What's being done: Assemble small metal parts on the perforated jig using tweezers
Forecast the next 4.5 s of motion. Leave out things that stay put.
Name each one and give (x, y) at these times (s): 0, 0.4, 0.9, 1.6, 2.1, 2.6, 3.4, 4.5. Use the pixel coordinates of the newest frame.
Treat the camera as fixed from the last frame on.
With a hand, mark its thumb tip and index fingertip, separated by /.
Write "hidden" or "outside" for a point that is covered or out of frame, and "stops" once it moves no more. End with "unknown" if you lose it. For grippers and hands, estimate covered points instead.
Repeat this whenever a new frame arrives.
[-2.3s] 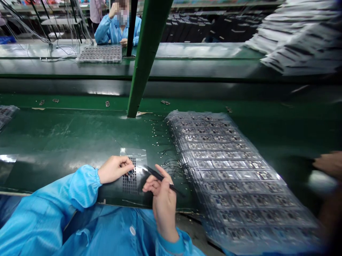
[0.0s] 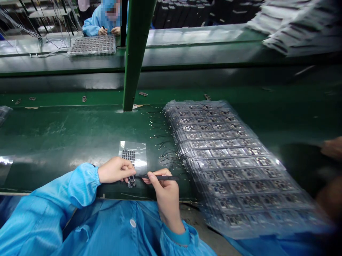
black tweezers: (159, 178) (159, 177) (158, 177) (162, 178) (151, 173) (152, 173) stops
small circuit board: (131, 181) (132, 184) (132, 183) (129, 180) (129, 176) (131, 178) (117, 150) (67, 92)
left hand: (136, 172)/(131, 176) (136, 172)/(131, 176) (137, 173)/(132, 176) (134, 170)/(132, 172) (135, 170)/(133, 173) (134, 171)/(138, 166) (127, 155)/(130, 150) (107, 88)/(107, 90)
right hand: (148, 171)/(151, 177) (147, 172)/(151, 176) (148, 171)/(151, 176) (156, 171)/(155, 176) (136, 172)/(139, 169) (137, 172)/(141, 169) (148, 169)/(143, 163) (148, 168)/(142, 162)

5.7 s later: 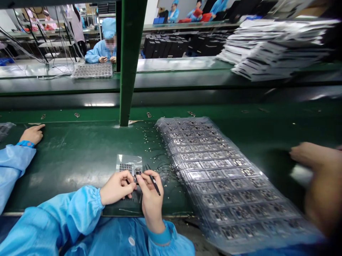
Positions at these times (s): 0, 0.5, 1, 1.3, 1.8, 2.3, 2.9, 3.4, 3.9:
black tweezers: (153, 181) (145, 184) (145, 185) (145, 185) (146, 184) (146, 184) (146, 185) (159, 189) (157, 202)
small circuit board: (137, 177) (128, 181) (128, 182) (128, 182) (128, 182) (128, 182) (128, 183) (127, 185) (129, 199)
left hand: (137, 186)/(133, 185) (131, 175)/(133, 177) (131, 176)/(131, 177) (131, 176)/(131, 178) (131, 176)/(131, 177) (129, 176)/(129, 177) (130, 178)/(130, 179) (130, 180)/(130, 183) (131, 193)/(130, 195)
right hand: (139, 176)/(145, 174) (129, 183)/(135, 180) (130, 182)/(136, 180) (130, 182)/(136, 179) (130, 182)/(136, 179) (131, 182)/(137, 179) (133, 182)/(137, 181) (160, 185)/(152, 176) (147, 196)/(141, 190)

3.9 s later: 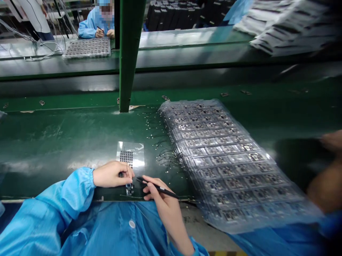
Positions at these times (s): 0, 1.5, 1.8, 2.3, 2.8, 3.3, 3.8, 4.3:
black tweezers: (158, 188) (158, 182) (153, 179) (152, 179) (152, 179) (152, 179) (151, 179) (154, 177)
small circuit board: (129, 188) (126, 187) (125, 184) (125, 184) (126, 184) (125, 184) (125, 185) (126, 182)
left hand: (132, 180)/(130, 182) (130, 179)/(130, 180) (130, 176)/(127, 178) (131, 176)/(127, 179) (129, 176)/(127, 179) (131, 178)/(128, 179) (128, 179)/(128, 179) (130, 173)/(129, 174)
right hand: (148, 182)/(142, 177) (148, 176)/(151, 181) (143, 174)/(147, 178) (141, 175)/(145, 179) (141, 175)/(145, 179) (141, 175)/(145, 179) (141, 175)/(144, 179) (151, 171)/(143, 165)

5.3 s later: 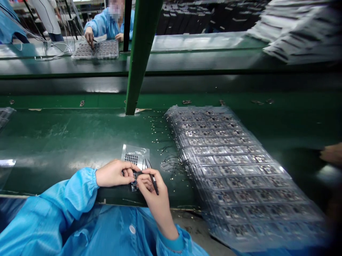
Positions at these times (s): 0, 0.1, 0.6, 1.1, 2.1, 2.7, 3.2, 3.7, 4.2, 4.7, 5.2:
black tweezers: (152, 178) (152, 179) (155, 179) (151, 180) hidden (157, 183) (157, 184) (156, 179) (145, 171) stops
small circuit board: (135, 182) (135, 182) (114, 127) (54, 95) stops
small circuit board: hidden hidden hidden hidden hidden (211, 109) (199, 124) (147, 162) (132, 168) (130, 170) (130, 170)
left hand: (132, 179)/(141, 172) (133, 180)/(141, 172) (117, 127)/(116, 123) (109, 115)/(110, 113) (213, 112)/(217, 115) (211, 111)/(207, 114) (200, 125)/(205, 128) (145, 156)/(159, 162) (131, 168)/(127, 164) (131, 165)/(131, 165) (130, 165)/(129, 167)
right hand: (138, 178)/(143, 174) (138, 179)/(141, 174) (154, 175)/(149, 164) (141, 176)/(137, 172) unknown

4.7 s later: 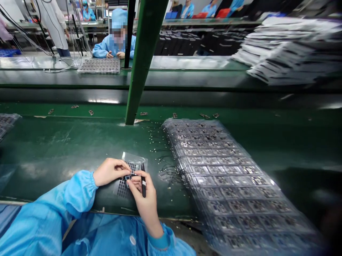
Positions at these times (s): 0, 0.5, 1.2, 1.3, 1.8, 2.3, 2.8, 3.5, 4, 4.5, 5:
black tweezers: (143, 181) (144, 180) (145, 182) (145, 182) (153, 177) (163, 187) (152, 164) (152, 163) (156, 166) (156, 181) (155, 181)
small circuit board: (129, 178) (129, 178) (129, 181) (129, 181) (129, 179) (132, 196) (131, 174) (131, 173) (132, 173) (131, 185) (131, 185)
left hand: (130, 172)/(130, 173) (129, 173)/(128, 175) (130, 174)/(130, 176) (130, 174)/(130, 176) (130, 174)/(128, 177) (134, 189)/(133, 191) (132, 171)/(132, 174) (132, 170)/(132, 173) (132, 169)/(131, 171) (135, 177)/(132, 178) (135, 178)/(132, 179)
right hand: (129, 180)/(133, 174) (131, 179)/(136, 174) (133, 179)/(136, 177) (133, 179)/(136, 177) (148, 170)/(144, 168) (154, 180)/(150, 177) (143, 158)/(147, 164) (143, 159)/(147, 165) (150, 160)/(152, 166) (146, 175)/(150, 180) (145, 176)/(148, 181)

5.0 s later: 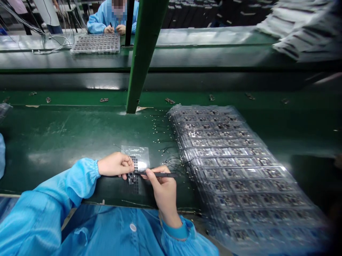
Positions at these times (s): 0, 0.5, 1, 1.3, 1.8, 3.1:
right hand: (147, 169)/(150, 173) (146, 169)/(149, 174) (146, 169)/(149, 173) (145, 169)/(149, 173) (145, 169)/(149, 173) (137, 171)/(141, 167)

